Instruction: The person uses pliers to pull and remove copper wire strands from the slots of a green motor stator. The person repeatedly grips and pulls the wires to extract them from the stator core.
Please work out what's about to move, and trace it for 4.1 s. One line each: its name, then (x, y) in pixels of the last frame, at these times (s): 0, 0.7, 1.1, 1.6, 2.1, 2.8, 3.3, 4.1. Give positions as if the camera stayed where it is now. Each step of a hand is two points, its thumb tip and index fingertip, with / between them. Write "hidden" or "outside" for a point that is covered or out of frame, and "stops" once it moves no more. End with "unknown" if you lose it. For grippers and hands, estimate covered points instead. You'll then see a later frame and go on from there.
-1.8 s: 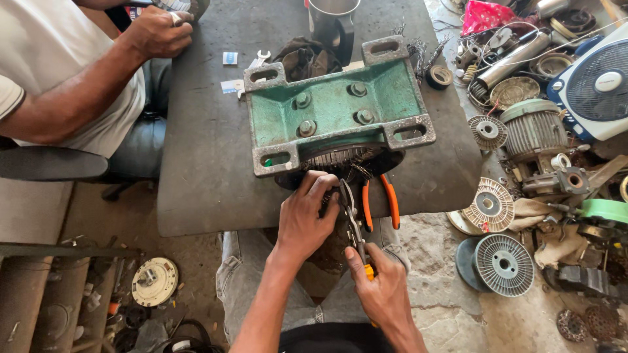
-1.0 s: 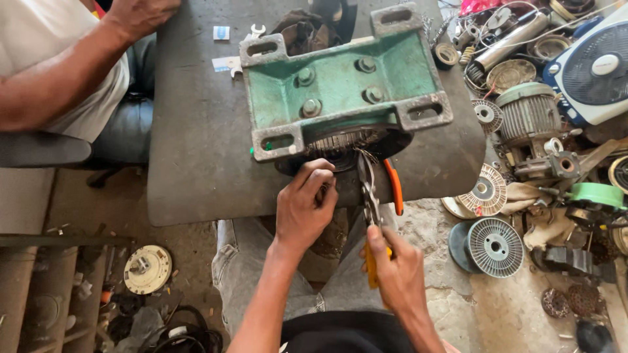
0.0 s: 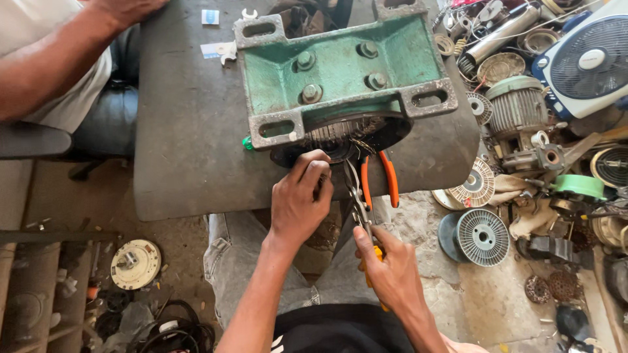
yellow-handled pliers: (365, 227) (355, 218) (353, 218) (347, 210) (346, 218) (357, 255) (360, 211) (354, 223)
left hand: (327, 176)/(324, 171) (324, 175)/(320, 165) (325, 173)/(318, 165) (321, 173)/(316, 164) (322, 171)/(316, 165) (328, 173)/(318, 169) (329, 168)/(320, 164) (322, 163)/(320, 161)
right hand: (357, 230)/(361, 244) (347, 222)/(354, 230) (344, 224)/(356, 229) (336, 220)/(344, 225) (337, 225)/(348, 241) (349, 264)/(359, 279) (359, 216)/(349, 227) (351, 231)/(352, 246)

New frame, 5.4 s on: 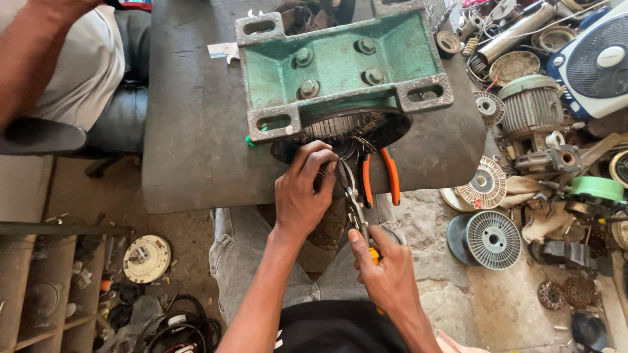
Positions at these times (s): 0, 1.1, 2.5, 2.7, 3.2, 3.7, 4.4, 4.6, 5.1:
yellow-handled pliers: (360, 226) (361, 247) (360, 219) (358, 219) (357, 225) (360, 227) (385, 248) (360, 241) (353, 224)
green motor stator: (341, 77) (341, 77) (347, 75) (346, 75) (346, 78) (350, 75) (336, 74) (330, 74) (313, 78)
left hand: (334, 163)/(331, 156) (336, 169)/(322, 167) (334, 174)/(328, 166) (333, 173)/(327, 166) (333, 174)/(331, 161) (333, 174)/(333, 162) (338, 164)/(337, 148) (331, 168)/(322, 151) (324, 178)/(312, 173)
right hand: (351, 232)/(358, 253) (354, 252)/(363, 269) (354, 225)/(357, 243) (352, 227)/(356, 247) (351, 234)/(358, 255) (353, 233)/(359, 249) (379, 257)/(370, 261) (356, 252)/(355, 261) (346, 231)/(348, 242)

